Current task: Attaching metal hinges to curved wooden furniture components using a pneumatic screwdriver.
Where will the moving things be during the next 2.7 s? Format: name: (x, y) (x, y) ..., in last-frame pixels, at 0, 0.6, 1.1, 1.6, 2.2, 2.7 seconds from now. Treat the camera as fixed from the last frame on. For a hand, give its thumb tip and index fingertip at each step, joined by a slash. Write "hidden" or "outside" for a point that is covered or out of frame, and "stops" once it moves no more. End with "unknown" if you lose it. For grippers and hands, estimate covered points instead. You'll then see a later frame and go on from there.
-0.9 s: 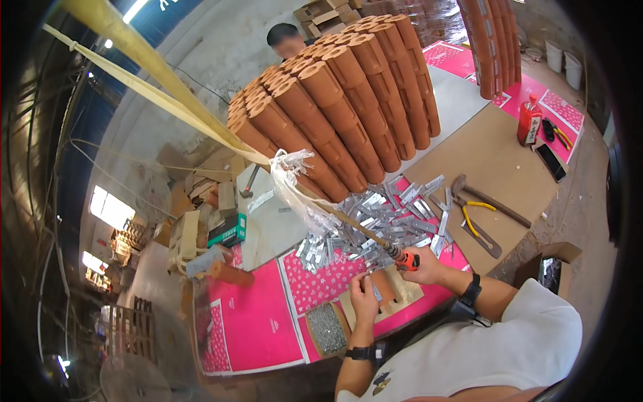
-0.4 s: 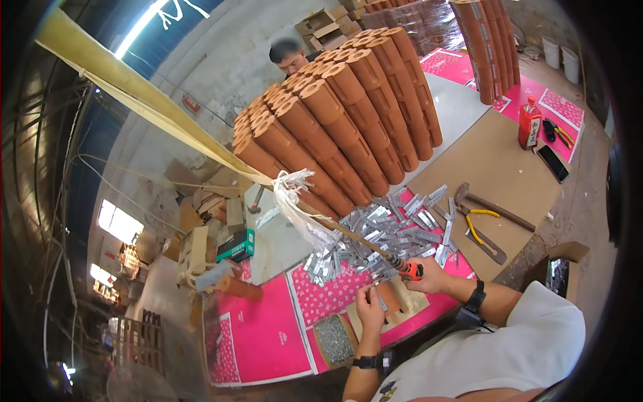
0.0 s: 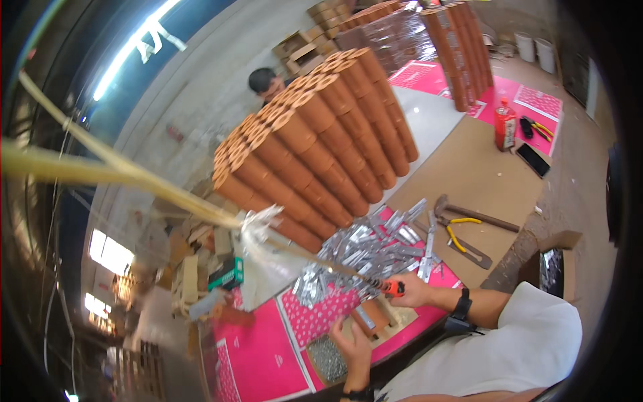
orange pneumatic screwdriver: (392, 287) (383, 298) (378, 296) (388, 298) (412, 251) (419, 274)
left hand: (352, 325)/(338, 319) (382, 365)/(380, 364) (378, 365)/(376, 364) (381, 401)/(379, 401) outside (344, 344)/(337, 344)
right hand: (390, 303)/(386, 292) (384, 311)/(380, 298) (380, 311)/(379, 299) (387, 312)/(384, 299) (405, 267)/(401, 259) (411, 287)/(408, 282)

